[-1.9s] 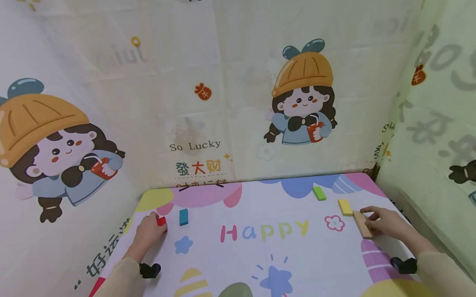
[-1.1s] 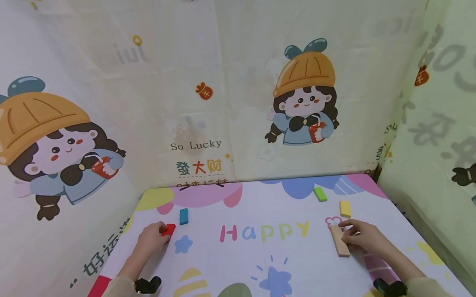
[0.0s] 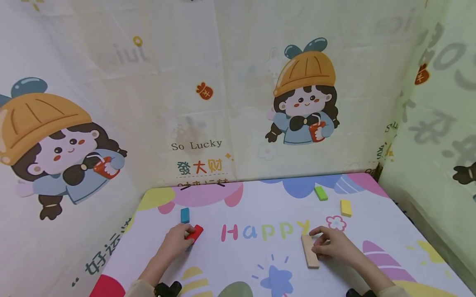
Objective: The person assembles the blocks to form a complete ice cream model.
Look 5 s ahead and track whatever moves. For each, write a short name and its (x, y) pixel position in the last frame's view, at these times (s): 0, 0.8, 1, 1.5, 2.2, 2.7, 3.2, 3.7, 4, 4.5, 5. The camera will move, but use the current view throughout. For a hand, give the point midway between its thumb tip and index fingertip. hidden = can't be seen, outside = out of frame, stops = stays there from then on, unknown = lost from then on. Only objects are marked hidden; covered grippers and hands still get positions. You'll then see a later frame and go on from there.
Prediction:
red block: (195, 233) (216, 228) (221, 228) (234, 227) (247, 229) (255, 231) (259, 232) (258, 231) (261, 231) (265, 232) (267, 237)
long plain wooden block: (310, 251) (292, 259) (287, 261) (279, 266) (273, 271) stops
left hand: (192, 241) (214, 236) (219, 235) (232, 235) (244, 235) (252, 236) (257, 235) (244, 229) (247, 229) (250, 231) (253, 236)
right hand: (313, 247) (295, 256) (289, 257) (281, 260) (275, 265) (274, 265) (275, 261) (282, 230) (280, 225) (281, 228) (283, 233)

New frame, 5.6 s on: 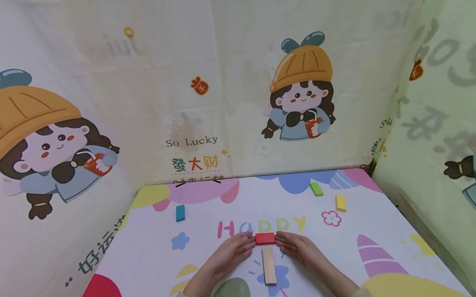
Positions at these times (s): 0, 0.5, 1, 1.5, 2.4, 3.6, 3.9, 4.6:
yellow block: (341, 203) (341, 203) (341, 203) (341, 203) (341, 203) (341, 203) (340, 203) (331, 205)
left hand: (250, 238) (251, 241) (259, 252) (273, 275) (271, 277) stops
right hand: (282, 236) (283, 240) (283, 241) (292, 239) (343, 211) (345, 213) (345, 214) (337, 217)

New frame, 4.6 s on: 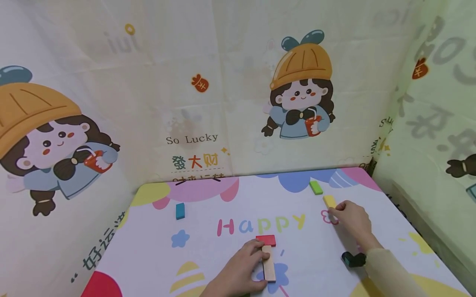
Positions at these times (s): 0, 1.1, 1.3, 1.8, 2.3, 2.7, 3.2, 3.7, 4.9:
yellow block: (330, 202) (319, 204) (317, 205) (310, 206) (302, 206) (296, 208) (288, 210) (281, 211) (270, 212)
left hand: (269, 274) (270, 274) (270, 274) (270, 274) (271, 273) (270, 273) (271, 273) (271, 273) (254, 213)
right hand: (337, 214) (327, 214) (324, 214) (317, 215) (310, 215) (303, 215) (295, 217) (288, 216) (293, 206)

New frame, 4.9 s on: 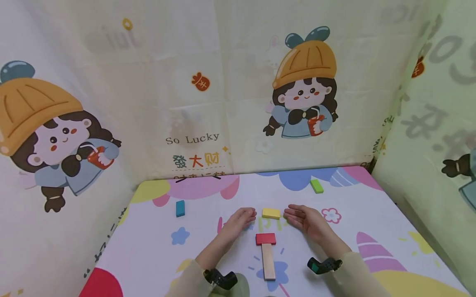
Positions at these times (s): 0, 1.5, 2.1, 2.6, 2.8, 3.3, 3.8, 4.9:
yellow block: (271, 214) (263, 216) (263, 221) (264, 225) (264, 226) stops
left hand: (255, 214) (246, 210) (246, 216) (246, 221) (245, 222) (245, 225) (247, 226) (271, 265)
right hand: (294, 207) (281, 211) (281, 215) (282, 219) (282, 220) unknown

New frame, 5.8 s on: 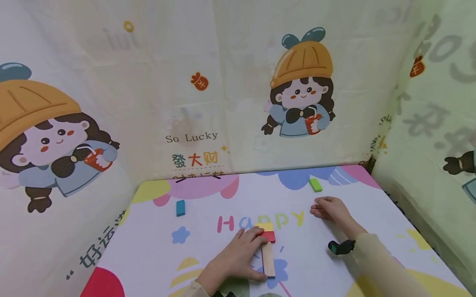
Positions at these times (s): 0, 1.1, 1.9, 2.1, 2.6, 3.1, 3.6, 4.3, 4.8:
green block: (315, 185) (315, 185) (308, 188) (305, 188) (294, 192) (284, 197) (273, 204) (267, 207) (267, 208)
left hand: (268, 264) (268, 264) (267, 264) (268, 264) (268, 264) (268, 265) (268, 265) (269, 264) (247, 199)
right hand: (318, 202) (320, 191) (315, 193) (312, 194) (302, 196) (292, 200) (281, 206) (275, 209) (295, 200)

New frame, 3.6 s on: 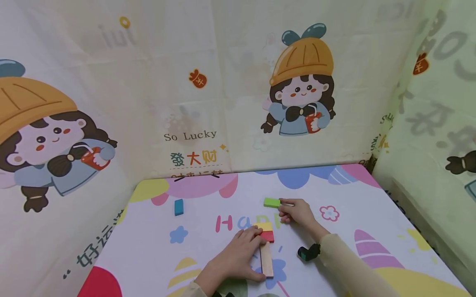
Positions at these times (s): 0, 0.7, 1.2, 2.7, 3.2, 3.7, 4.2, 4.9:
green block: (272, 203) (266, 207) (266, 207) (262, 215) stops
left hand: (267, 265) (268, 263) (246, 198) (242, 205) (241, 209) (238, 212) (224, 213) (176, 211)
right hand: (280, 205) (275, 208) (294, 200) (283, 207) (283, 210) (277, 214) (265, 239) (265, 244)

